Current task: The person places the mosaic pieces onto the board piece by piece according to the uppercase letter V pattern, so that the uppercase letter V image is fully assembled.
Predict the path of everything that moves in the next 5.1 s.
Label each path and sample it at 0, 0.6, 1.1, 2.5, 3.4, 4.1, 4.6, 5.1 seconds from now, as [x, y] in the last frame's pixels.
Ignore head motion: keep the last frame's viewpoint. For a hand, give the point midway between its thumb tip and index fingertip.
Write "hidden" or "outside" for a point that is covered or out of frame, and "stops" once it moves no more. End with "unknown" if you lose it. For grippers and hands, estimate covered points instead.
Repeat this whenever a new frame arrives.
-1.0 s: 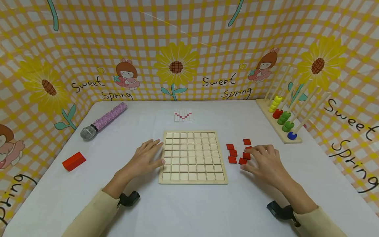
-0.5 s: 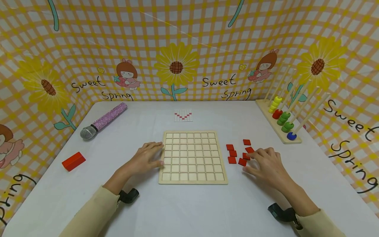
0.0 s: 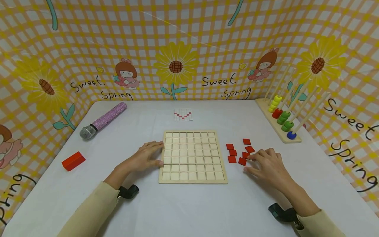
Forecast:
red square mosaic tile: [242, 161] [242, 161] [242, 161] [241, 161] [224, 161] [209, 164] [199, 167] [194, 167]
right hand: [256, 163] [256, 164] [255, 163] [254, 161] [237, 162] [222, 164] [212, 166] [206, 167]

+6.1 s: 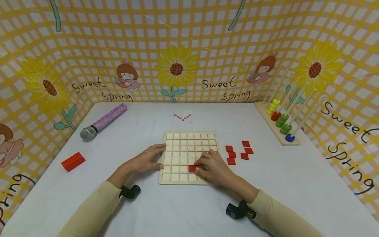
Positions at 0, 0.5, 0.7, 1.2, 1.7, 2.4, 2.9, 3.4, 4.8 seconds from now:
red square mosaic tile: [245, 156] [245, 156] [245, 156] [245, 156] [245, 156] [245, 156] [244, 156] [244, 157] [216, 155]
right hand: [205, 168] [207, 167] [212, 163] [230, 158] [243, 158] [252, 157] [253, 156] [253, 157] [225, 155]

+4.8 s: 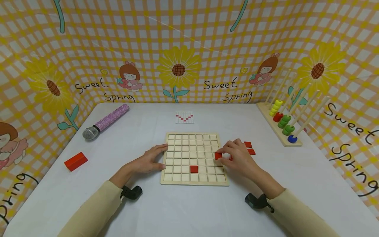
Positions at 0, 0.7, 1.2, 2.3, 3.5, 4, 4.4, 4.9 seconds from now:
red square mosaic tile: [219, 156] [201, 158] [194, 158] [187, 160] stops
right hand: [227, 156] [210, 159] [202, 159] [196, 160] [195, 161] [196, 160] [202, 157] [213, 155]

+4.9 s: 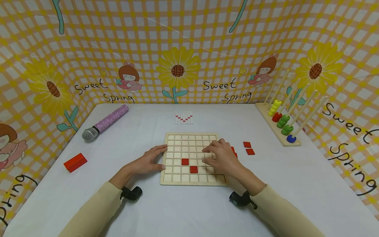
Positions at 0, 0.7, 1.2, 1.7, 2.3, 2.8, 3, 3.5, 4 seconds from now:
right hand: [212, 155] [235, 154] [249, 153] [254, 153] [258, 152] [259, 154] [259, 154] [260, 154] [256, 154]

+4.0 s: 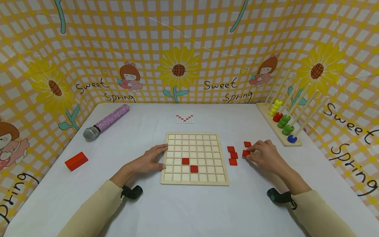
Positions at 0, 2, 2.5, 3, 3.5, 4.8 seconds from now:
red square mosaic tile: [246, 153] [199, 158] [190, 157] [183, 155] [180, 153] [177, 154]
right hand: [256, 154] [209, 159] [200, 159] [194, 156] [190, 154] [189, 154]

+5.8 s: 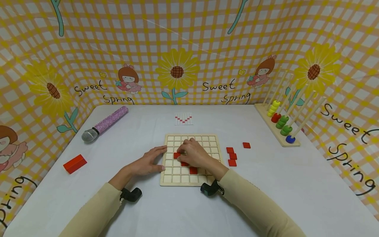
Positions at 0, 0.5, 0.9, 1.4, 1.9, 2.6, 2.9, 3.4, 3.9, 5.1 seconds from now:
right hand: [188, 155] [188, 155] [188, 153] [197, 151] [210, 149] [228, 148] [236, 147] [247, 146] [251, 146] [254, 146]

